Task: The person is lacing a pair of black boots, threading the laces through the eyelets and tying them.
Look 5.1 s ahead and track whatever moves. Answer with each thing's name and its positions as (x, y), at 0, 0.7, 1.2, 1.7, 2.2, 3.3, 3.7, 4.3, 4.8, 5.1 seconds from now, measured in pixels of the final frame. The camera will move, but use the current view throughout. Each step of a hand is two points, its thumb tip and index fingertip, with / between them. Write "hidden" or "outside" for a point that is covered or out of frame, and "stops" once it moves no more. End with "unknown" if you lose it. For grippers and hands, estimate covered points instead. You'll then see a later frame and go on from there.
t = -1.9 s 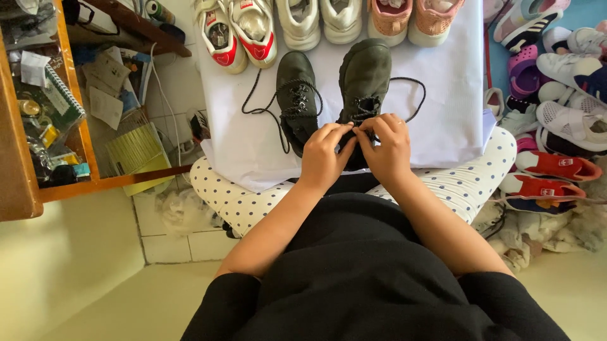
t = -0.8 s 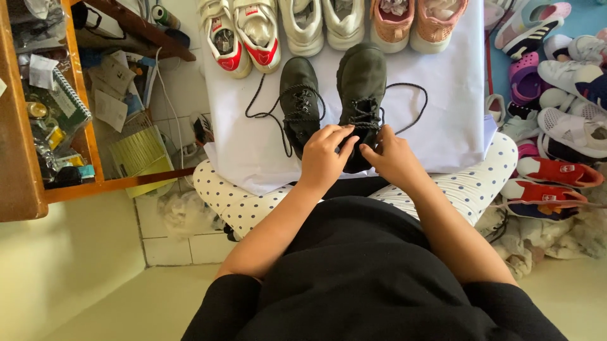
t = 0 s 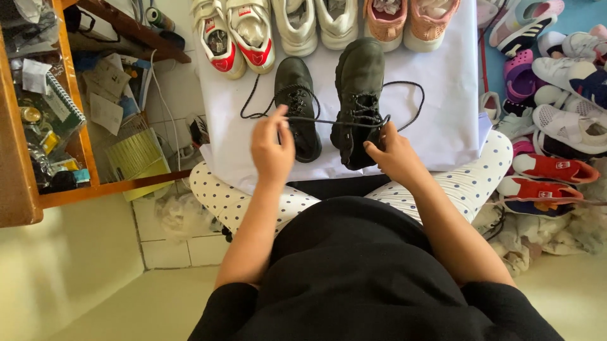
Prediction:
black lace-up boot: (358, 100) (354, 102) (354, 102) (350, 101) (343, 95) (337, 102) (335, 94) stops
black bootlace: (346, 122) (355, 116) (355, 116) (341, 120) (331, 110) (323, 116) (325, 102) (322, 99) (337, 94) (337, 94)
left hand: (281, 123)/(285, 104) (239, 121)/(235, 109) (343, 135)/(339, 109) (319, 130)/(319, 129) (298, 121)/(295, 122) (280, 128)/(283, 125) (282, 125)/(284, 120) (279, 125)/(271, 109) (337, 110)/(319, 92) (344, 122)/(321, 98)
right hand: (369, 145)/(381, 140) (364, 145)/(380, 138) (364, 146)/(382, 137) (363, 142)/(381, 134) (362, 128)/(381, 142) (347, 136)/(351, 143) (341, 124)/(348, 136) (340, 121)/(348, 128) (345, 119)/(352, 124) (345, 119)/(351, 123)

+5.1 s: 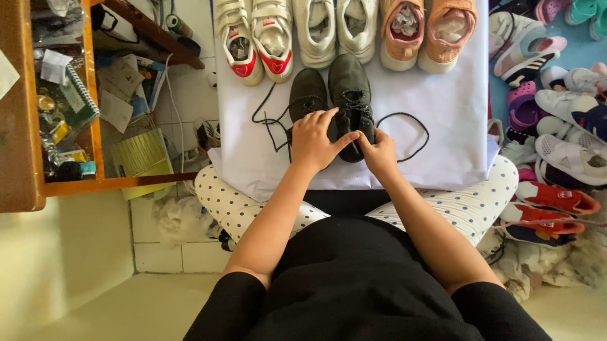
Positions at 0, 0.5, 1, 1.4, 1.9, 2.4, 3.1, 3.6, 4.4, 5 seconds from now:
black bootlace: (352, 108) (352, 108) (352, 108) (352, 108) (351, 108) (345, 111) (324, 115) (325, 115) (332, 117) (332, 119)
left hand: (358, 136)/(337, 110) (353, 132)/(336, 112) (353, 132)/(335, 112) (353, 133)/(335, 112) (353, 134)/(334, 121) (353, 136)/(323, 140) (224, 125)/(228, 140) (208, 126)/(216, 143) (258, 114)/(258, 127) (274, 122)/(269, 137)

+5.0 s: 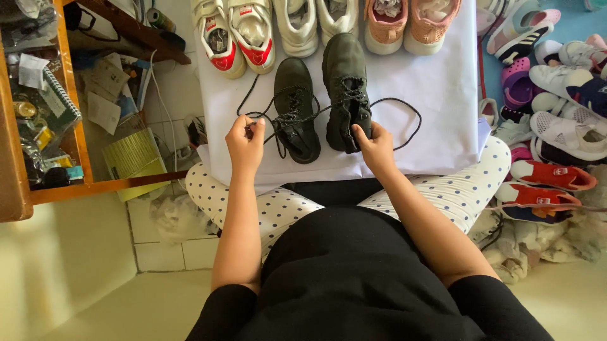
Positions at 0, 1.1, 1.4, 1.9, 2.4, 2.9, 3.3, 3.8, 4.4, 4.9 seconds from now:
black bootlace: (320, 112) (329, 104) (328, 104) (341, 103) (342, 101) (345, 108) stops
left hand: (260, 119)/(256, 134) (311, 119)/(305, 126) (307, 119)/(310, 106) (335, 116)/(336, 117) (341, 111)/(342, 122) (345, 125)/(340, 124) (342, 126)/(338, 127) (343, 130)/(340, 131) stops
right hand: (352, 126)/(357, 135) (350, 125)/(357, 138) (349, 129)/(357, 141) (345, 131)/(354, 141) (345, 137)/(357, 144) (341, 139)/(355, 121) (343, 141)/(353, 125) (343, 137)/(354, 128) (343, 136)/(353, 127) (344, 136)/(351, 124)

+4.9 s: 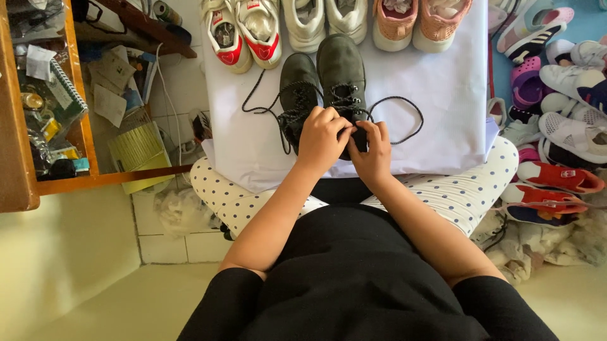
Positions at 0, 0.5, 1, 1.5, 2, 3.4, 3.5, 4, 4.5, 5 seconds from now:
black bootlace: (350, 107) (350, 107) (350, 107) (351, 103) (352, 118) (351, 109) (351, 108) (362, 109) (371, 114) (374, 122)
left hand: (351, 127)/(347, 130) (347, 129)/(349, 125) (357, 128)/(358, 122) (358, 123)/(356, 123) (397, 154)/(401, 156) (375, 146)/(364, 146) (369, 145)/(360, 146) (360, 133)/(351, 136) (370, 137)/(363, 133) (383, 146)/(376, 146)
right hand: (349, 134)/(357, 123) (348, 135)/(363, 123) (350, 135)/(362, 122) (350, 138)/(364, 123) (348, 139)/(366, 122) (361, 132)/(371, 106) (360, 132)/(366, 114) (358, 136)/(371, 133) (390, 127)/(389, 112) (381, 133)/(378, 122)

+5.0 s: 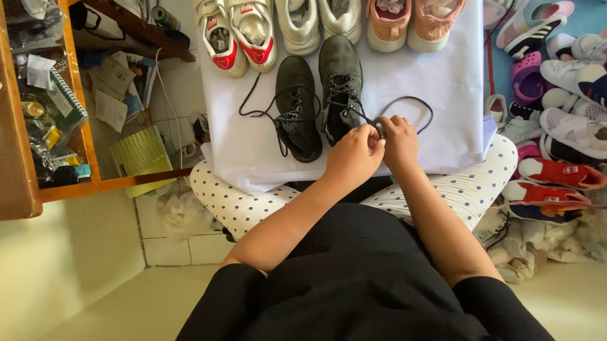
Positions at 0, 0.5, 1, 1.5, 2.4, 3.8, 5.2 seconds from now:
black lace-up boot: (341, 91) (341, 91) (341, 91) (340, 90) (340, 93) (341, 94) (355, 76)
black bootlace: (372, 121) (394, 118) (387, 123) (373, 116) (360, 109) (350, 104) (354, 105)
left hand: (381, 146)/(374, 145) (394, 112)/(387, 113) (375, 125)/(374, 113) (332, 116)/(322, 107) (322, 121)/(322, 104) (328, 111)/(328, 116) (340, 119)/(336, 122)
right hand: (380, 132)/(376, 122) (442, 99)/(440, 98) (439, 97)/(439, 92) (395, 101)/(394, 99) (369, 103)/(369, 100) (351, 105)/(351, 100) (359, 112)/(361, 112)

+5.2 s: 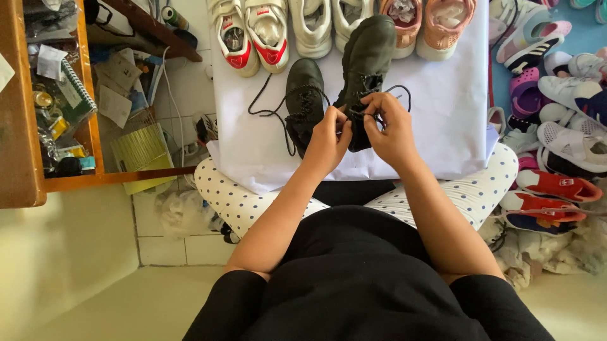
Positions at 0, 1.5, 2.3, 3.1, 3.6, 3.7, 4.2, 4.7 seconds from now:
black lace-up boot: (363, 80) (370, 81) (366, 75) (366, 75) (367, 71) (366, 71) (369, 75) (348, 76)
black bootlace: (362, 108) (366, 112) (350, 95) (356, 102) (328, 94) (327, 96) (363, 99) (350, 111)
left hand: (347, 121)/(343, 124) (347, 124)/(349, 122) (282, 103)/(284, 104) (338, 109)/(335, 104) (267, 108)/(262, 110) (271, 111)/(266, 108) (357, 113)/(349, 91) (338, 119)/(333, 108)
right hand: (366, 115)/(369, 114) (362, 120)/(365, 115) (366, 125)/(381, 109) (356, 130)/(372, 121) (363, 126)/(397, 93) (359, 129)/(397, 91) (355, 135)/(393, 90) (348, 136)/(376, 125)

